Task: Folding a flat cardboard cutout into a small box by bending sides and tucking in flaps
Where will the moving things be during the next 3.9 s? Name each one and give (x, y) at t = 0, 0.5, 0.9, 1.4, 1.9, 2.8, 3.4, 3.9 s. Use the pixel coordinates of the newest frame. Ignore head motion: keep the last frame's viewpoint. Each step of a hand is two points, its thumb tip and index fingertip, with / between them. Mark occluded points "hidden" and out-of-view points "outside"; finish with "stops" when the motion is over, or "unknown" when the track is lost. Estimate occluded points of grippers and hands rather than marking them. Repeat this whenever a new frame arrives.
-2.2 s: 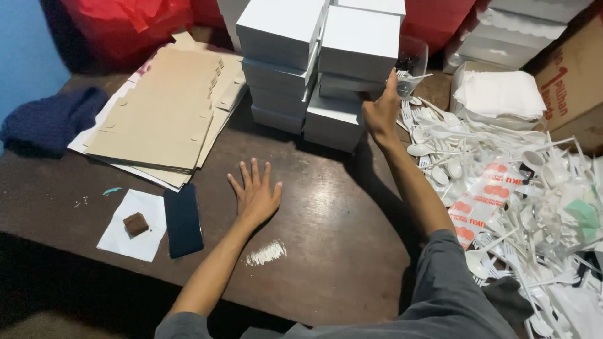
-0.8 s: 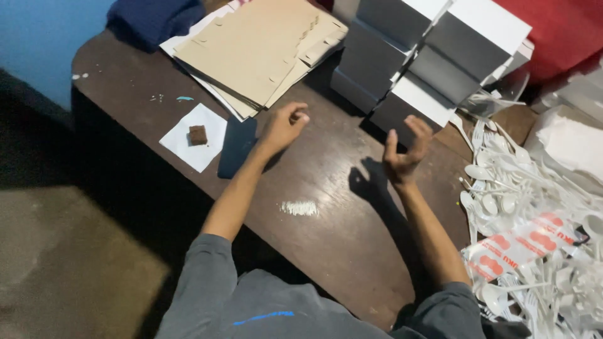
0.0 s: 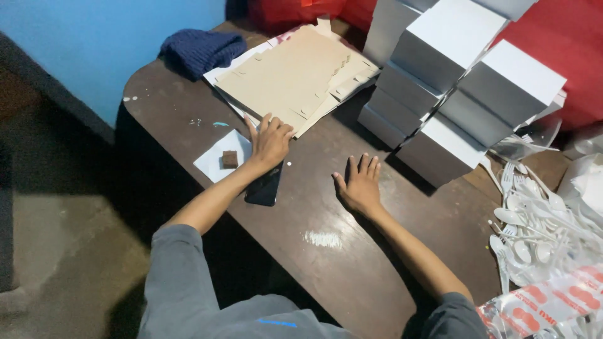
tan and white cardboard box cutout: (285, 77) (285, 77) (288, 77) (309, 100) (321, 137) (462, 257) (446, 265) (451, 266)
left hand: (291, 133)/(291, 131) (295, 121)/(294, 123) (289, 117)/(288, 118) (311, 140)/(306, 142) (290, 160)/(287, 156) (423, 251)/(438, 218) (409, 246)/(413, 229) (421, 280)/(422, 259)
right hand: (333, 174)/(352, 158) (334, 173)/(352, 157) (329, 170)/(343, 153) (346, 153)/(362, 137) (361, 144)/(368, 109) (484, 297)/(488, 300) (486, 302)/(503, 299) (484, 294)/(498, 295)

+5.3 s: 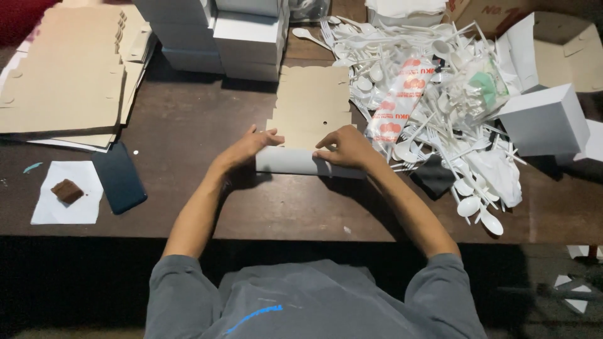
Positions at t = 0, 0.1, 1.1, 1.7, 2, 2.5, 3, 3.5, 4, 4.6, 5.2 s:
tan and white cardboard box cutout: (312, 127) (312, 124) (310, 122) (312, 123) (311, 126) (303, 137) (301, 141) (300, 143) (301, 146) (296, 138) (296, 171)
left hand: (277, 142)/(281, 140) (285, 160)/(285, 140) (283, 162)/(286, 155) (281, 161)/(285, 155) (280, 164)/(283, 158) (266, 133)/(264, 127) (281, 151)/(266, 106) (272, 136)/(247, 98) (279, 136)/(279, 113) (262, 136)/(270, 130) (274, 152)/(278, 141)
right hand: (314, 153)/(316, 147) (314, 153)/(315, 144) (295, 171)/(298, 134) (330, 172)/(335, 127) (330, 165)/(338, 128) (314, 154)/(321, 130) (314, 171)/(317, 127) (312, 170)/(338, 104) (339, 140)/(338, 124) (326, 167)/(345, 113) (314, 136)/(308, 130)

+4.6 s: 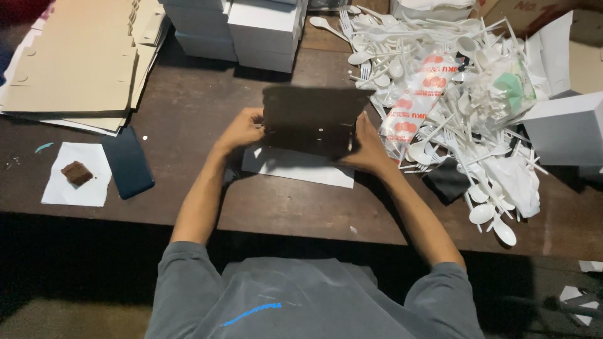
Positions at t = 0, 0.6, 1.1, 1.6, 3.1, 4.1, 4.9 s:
tan and white cardboard box cutout: (307, 135) (304, 168) (301, 168) (300, 169) (302, 159) (305, 161) (307, 158)
left hand: (272, 131)/(281, 125) (284, 147)/(288, 136) (288, 147)/(290, 131) (296, 144)/(296, 129) (292, 149)/(291, 128) (296, 129)/(290, 129) (290, 130)/(288, 128)
right hand: (336, 166)/(359, 111) (325, 133)/(320, 126) (298, 143)/(296, 132) (328, 140)/(330, 131) (323, 147)/(321, 135) (320, 134)/(319, 134) (305, 130)/(305, 127)

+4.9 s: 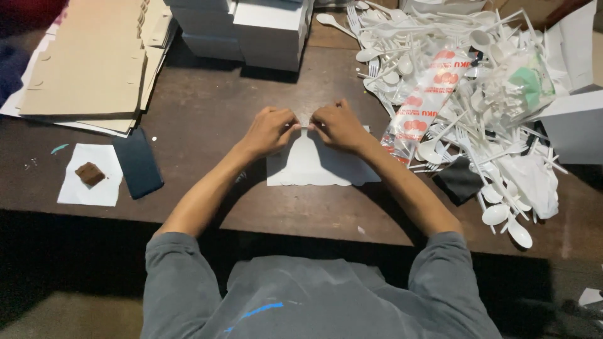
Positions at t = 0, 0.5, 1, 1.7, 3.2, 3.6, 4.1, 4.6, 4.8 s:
tan and white cardboard box cutout: (316, 156) (323, 152) (322, 149) (322, 141) (321, 136) (320, 136) (327, 152) (314, 159) (307, 157)
left hand: (299, 128)/(296, 126) (300, 121)/(298, 119) (317, 164)/(323, 132) (324, 122)/(323, 119) (296, 101)/(292, 92) (285, 103)/(294, 88) (296, 83)/(291, 78) (278, 110)/(275, 95) (262, 115)/(260, 103)
right hand: (314, 127)/(314, 125) (348, 121)/(353, 120) (336, 148)/(340, 121) (333, 126)/(334, 124) (352, 101)/(354, 99) (354, 112)/(348, 86) (360, 87)/(375, 76) (339, 118)/(355, 78) (324, 137)/(346, 112)

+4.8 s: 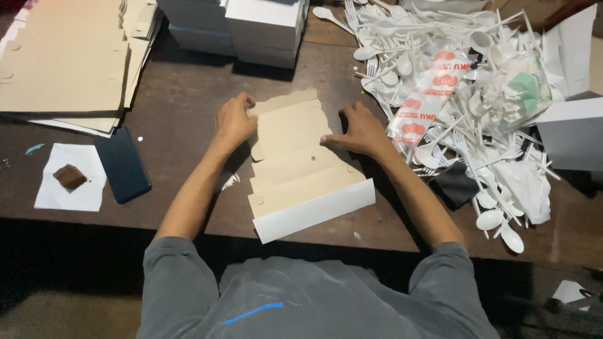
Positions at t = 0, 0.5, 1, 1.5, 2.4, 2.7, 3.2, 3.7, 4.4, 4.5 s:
tan and white cardboard box cutout: (301, 162) (299, 168) (298, 158) (297, 157) (292, 161) (287, 154) (277, 146) (275, 145) (282, 153) (281, 153)
left hand: (255, 118)/(252, 105) (260, 128)/(262, 109) (299, 120)/(282, 102) (297, 118)/(283, 101) (311, 148)/(281, 101) (296, 139)/(258, 98) (287, 127)/(276, 105) (301, 140)/(303, 141) (305, 140)/(308, 89) (308, 143)/(307, 87)
right hand: (320, 143)/(342, 116) (321, 154)/(332, 123) (343, 167)/(360, 134) (355, 144)/(358, 150) (349, 173)/(366, 167) (345, 163)/(370, 127) (333, 162)/(338, 152) (327, 148)/(331, 147) (332, 152)/(329, 120) (331, 151)/(329, 122)

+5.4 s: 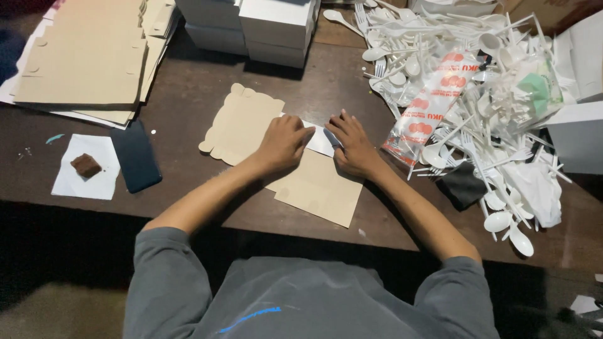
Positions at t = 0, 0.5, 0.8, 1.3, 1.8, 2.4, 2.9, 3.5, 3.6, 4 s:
left hand: (307, 141)/(313, 133) (338, 149)/(318, 133) (352, 161)/(321, 133) (342, 169)/(314, 141) (344, 167)/(313, 151) (347, 162)/(320, 134) (347, 150)/(319, 135) (314, 143)/(294, 125) (315, 144)/(301, 125) (317, 142)/(316, 130)
right hand: (339, 149)/(324, 126) (350, 146)/(331, 122) (360, 140)/(345, 124) (318, 127)/(298, 114) (302, 129)/(282, 117) (343, 136)/(328, 130) (349, 147)/(343, 138) (345, 150)/(338, 143) (344, 150)/(333, 139) (343, 147)/(322, 131)

